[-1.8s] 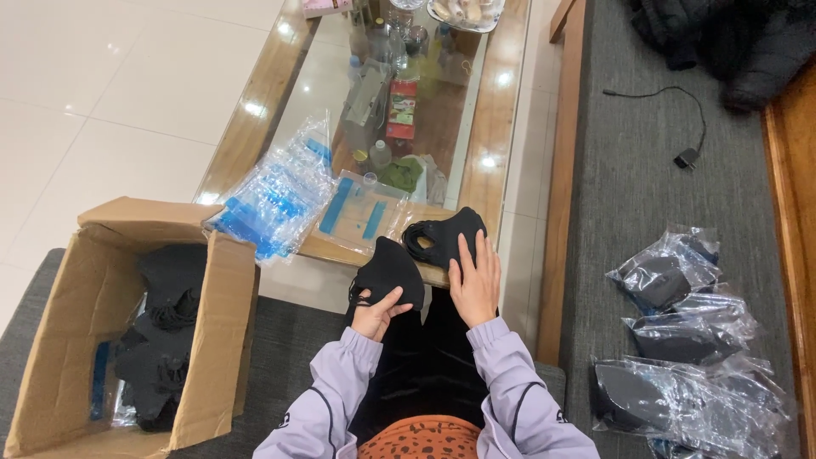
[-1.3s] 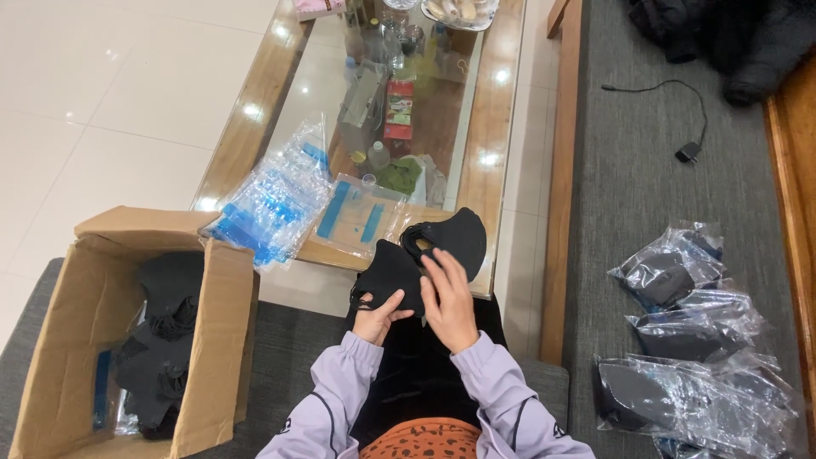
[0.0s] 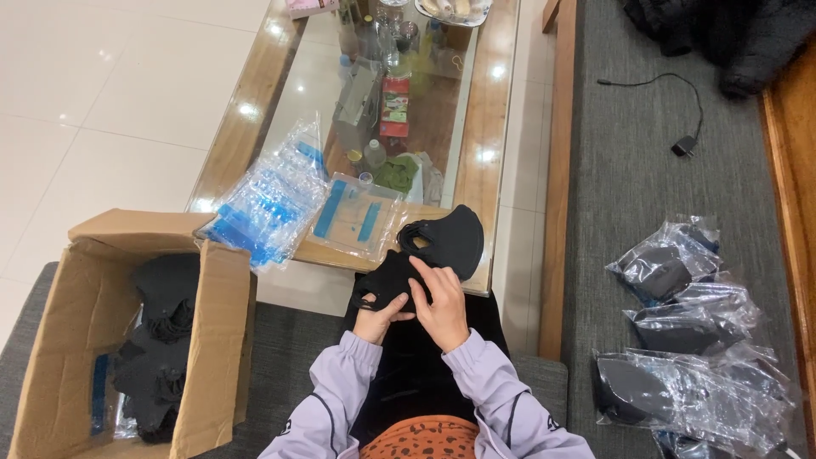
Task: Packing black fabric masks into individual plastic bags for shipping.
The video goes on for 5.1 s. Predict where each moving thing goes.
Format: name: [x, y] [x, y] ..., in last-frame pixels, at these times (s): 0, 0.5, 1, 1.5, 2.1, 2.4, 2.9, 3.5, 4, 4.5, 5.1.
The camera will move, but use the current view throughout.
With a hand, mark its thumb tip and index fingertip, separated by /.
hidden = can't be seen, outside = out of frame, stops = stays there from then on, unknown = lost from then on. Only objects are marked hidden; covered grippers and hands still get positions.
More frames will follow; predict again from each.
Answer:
black fabric mask: hidden hidden [401, 261] [424, 257] [450, 239] stops
left hand: [411, 293]/[406, 285] [417, 296]/[412, 287] [404, 286]/[395, 287] [400, 289]/[369, 291] [393, 291]/[365, 291] [391, 288]/[365, 289] [398, 289]/[375, 288] [410, 299]/[389, 295] [416, 305]/[417, 292] [408, 295]/[407, 285] [414, 298]/[402, 289]
right hand: [413, 280]/[410, 258] [412, 277]/[406, 275] [410, 290]/[407, 282] [441, 269]/[443, 261] [474, 259]/[480, 252] [469, 260]/[481, 243] [458, 262]/[464, 245] [423, 282]/[421, 259] [417, 276]/[418, 273] [414, 287]/[417, 279] [423, 284]/[420, 276]

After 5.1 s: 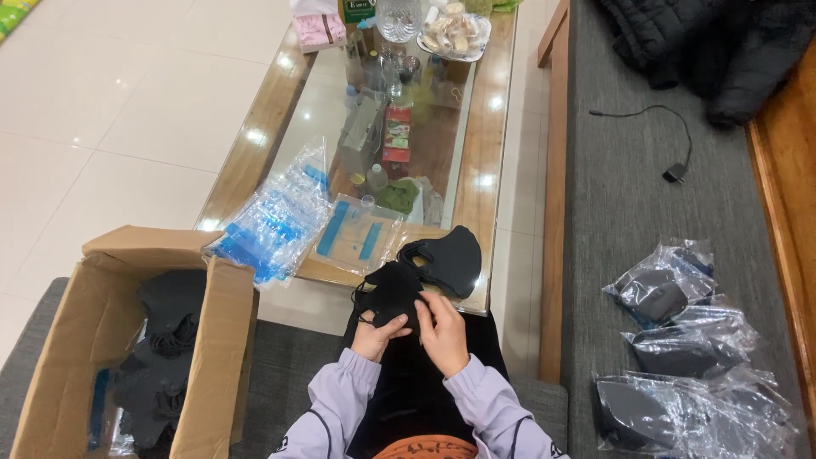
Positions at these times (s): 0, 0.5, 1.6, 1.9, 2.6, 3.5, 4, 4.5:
black fabric mask: [399, 283] [445, 260] [443, 260] [442, 259] [442, 259] [442, 259] hidden hidden
black fabric mask: hidden hidden hidden hidden hidden [401, 289] [446, 256] [445, 260]
left hand: [411, 317]/[399, 309] [389, 310]/[372, 311] [399, 308]/[386, 306] [407, 313]/[401, 309] [416, 320]/[410, 310] [406, 314]/[400, 305] [399, 311]/[394, 310] [396, 307]/[390, 309]
right hand: [419, 303]/[417, 294] [467, 277]/[466, 277] [461, 277]/[474, 262] [424, 291]/[429, 272] [417, 298]/[419, 295] [414, 308]/[409, 301] [463, 275]/[467, 267] [469, 274]/[479, 261]

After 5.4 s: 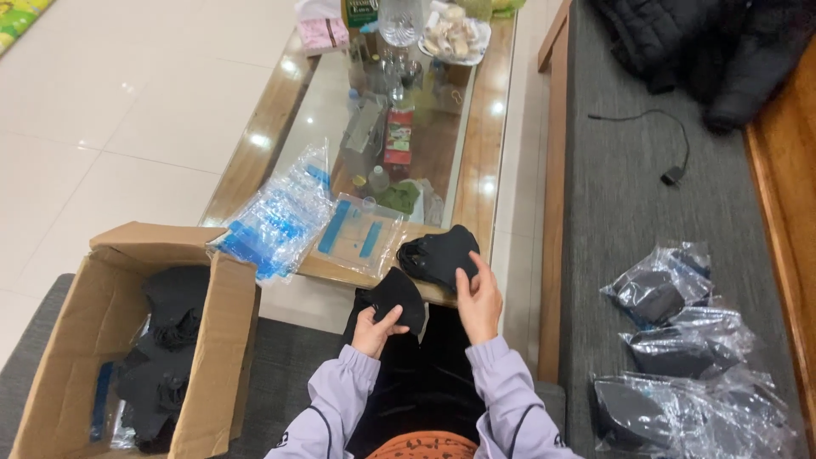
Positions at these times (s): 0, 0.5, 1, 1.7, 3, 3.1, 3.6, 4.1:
small bunch of black fabric masks: [396, 300] [394, 299] [392, 298] [426, 253] hidden hidden hidden hidden
left hand: [401, 307]/[396, 309] [405, 309]/[401, 312] [403, 304]/[399, 307] [394, 302]/[394, 293] [395, 303]/[397, 293] [396, 303]/[398, 293] [405, 302]/[407, 295] [399, 291]/[400, 282]
right hand: [461, 273]/[471, 257] [409, 311]/[404, 298] [416, 308]/[411, 297] [447, 268]/[452, 265] [457, 268]/[483, 253] [457, 270]/[480, 254] [454, 272]/[475, 261] [447, 276]/[465, 265]

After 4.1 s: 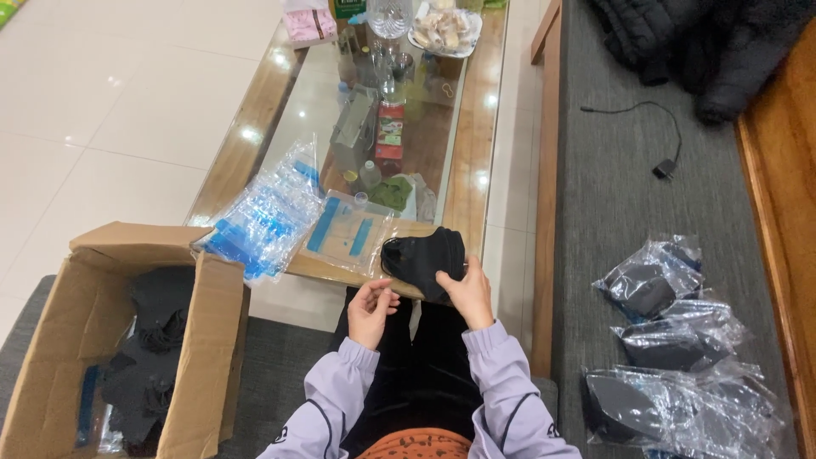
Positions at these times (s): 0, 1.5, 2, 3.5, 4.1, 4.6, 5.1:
stack of black fabric masks: [426, 260] [423, 264] [425, 266] [428, 268] [424, 281] [406, 303] [402, 298]
left hand: [389, 291]/[389, 282] [423, 279]/[431, 247] [425, 279]/[435, 246] [425, 279]/[435, 247] [432, 286]/[387, 242] [405, 283]/[404, 267] [394, 279]/[398, 265]
right hand: [436, 275]/[455, 263] [441, 281]/[440, 258] [441, 283]/[443, 247] [443, 282]/[444, 256] [436, 290]/[440, 265] [422, 298]/[430, 276] [413, 292]/[423, 287]

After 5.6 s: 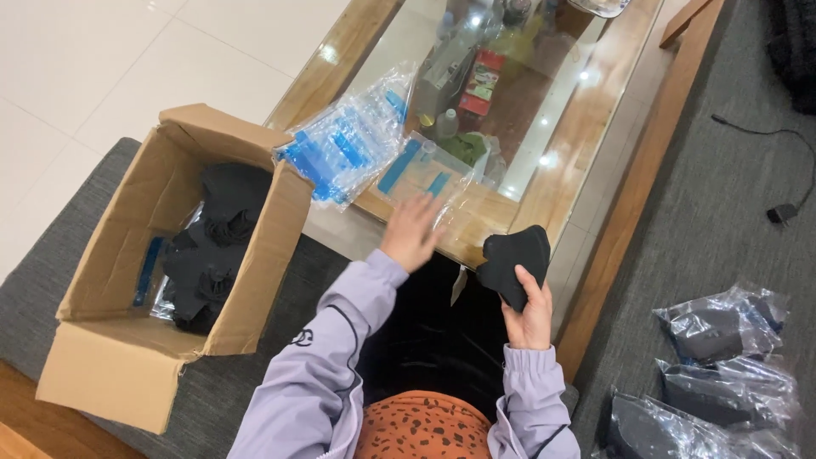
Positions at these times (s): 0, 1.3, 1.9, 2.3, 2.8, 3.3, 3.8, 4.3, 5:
stack of black fabric masks: [515, 263] [505, 255] [509, 256] [513, 256] [494, 253] [501, 256] [505, 266] [495, 253] [461, 274]
clear plastic bag with blue stripes: [425, 179] [446, 194] [444, 193] [433, 189] [447, 192] [468, 203] [495, 248] [488, 237] [464, 274]
left hand: [446, 230]/[444, 200] [469, 225]/[461, 221] [459, 218]/[455, 219] [442, 210]/[441, 213] [455, 223]/[452, 224] [489, 252]/[490, 238] [459, 255]/[427, 214] [482, 277]/[472, 252] [455, 269]/[453, 252]
right hand: [517, 264]/[527, 257] [503, 256]/[514, 245] [506, 257]/[517, 245] [510, 259]/[523, 239] [491, 256]/[505, 236] [494, 257]/[504, 236] [513, 257]/[514, 246] [499, 272]/[517, 251] [515, 277]/[522, 256]

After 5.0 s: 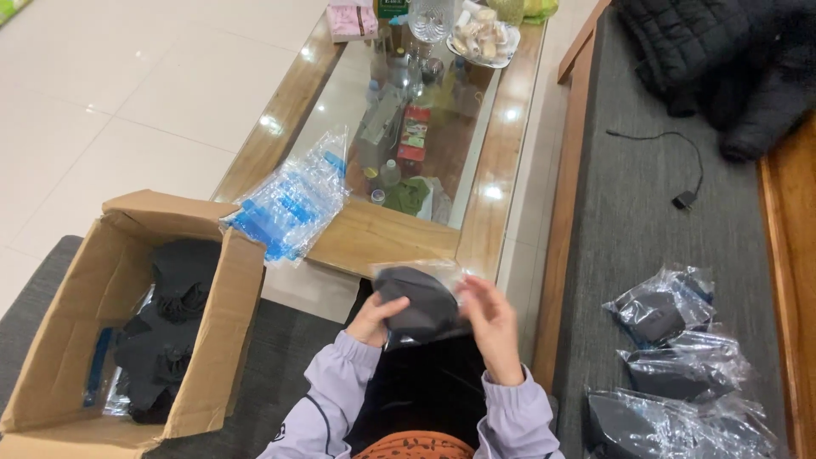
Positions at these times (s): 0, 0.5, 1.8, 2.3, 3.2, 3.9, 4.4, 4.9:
stack of black fabric masks: [417, 303] [433, 278] [447, 271] [451, 273] [608, 340] [659, 367] [671, 365] hidden
clear plastic bag with blue stripes: [420, 303] [434, 275] [447, 271] [451, 273] [611, 342] [659, 367] [671, 365] hidden
left hand: [412, 300]/[408, 285] [413, 293]/[389, 257] [431, 278]/[426, 257] [431, 276]/[425, 259] [407, 316]/[406, 299] [407, 319]/[410, 304] [359, 319]/[362, 301] [32, 379]/[21, 363]
right hand: [463, 295]/[466, 275] [452, 295]/[474, 263] [453, 289]/[464, 267] [451, 292]/[467, 264] [603, 352]/[613, 363] [651, 380]/[684, 403] [601, 335]/[631, 319] [406, 362]/[398, 359]

